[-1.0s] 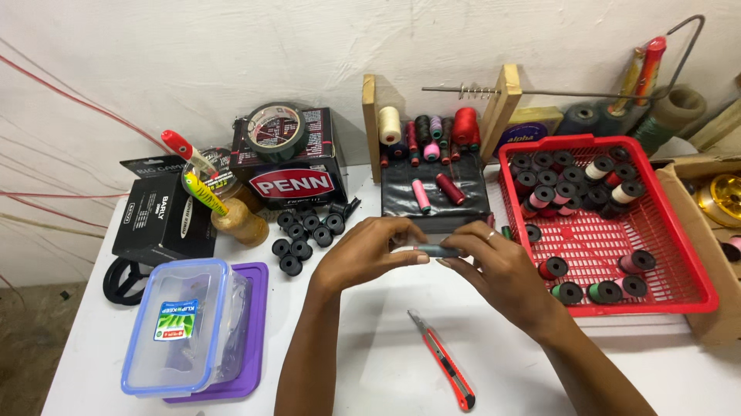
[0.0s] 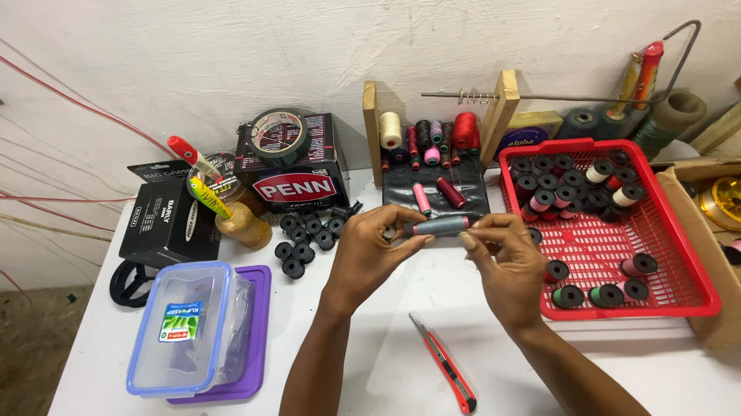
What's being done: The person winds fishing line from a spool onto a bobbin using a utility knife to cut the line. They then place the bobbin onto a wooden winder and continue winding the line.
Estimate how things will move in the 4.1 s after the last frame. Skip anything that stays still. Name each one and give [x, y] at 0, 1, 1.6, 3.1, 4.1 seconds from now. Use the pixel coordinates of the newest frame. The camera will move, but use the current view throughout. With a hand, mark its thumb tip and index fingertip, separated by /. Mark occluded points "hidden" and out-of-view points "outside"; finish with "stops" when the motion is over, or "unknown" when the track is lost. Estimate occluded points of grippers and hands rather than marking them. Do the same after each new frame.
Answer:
grey-blue thread spool: [441, 225] [425, 209] [423, 132] [445, 96] [443, 97]
left hand: [429, 239]/[426, 220] [415, 221]/[407, 207] [419, 145]/[412, 137] [435, 94]/[429, 89] [442, 204]/[434, 156]
right hand: [464, 237]/[468, 232] [454, 355]/[461, 345] [653, 112]/[665, 115] [652, 84]/[667, 66] [708, 84]/[723, 84]

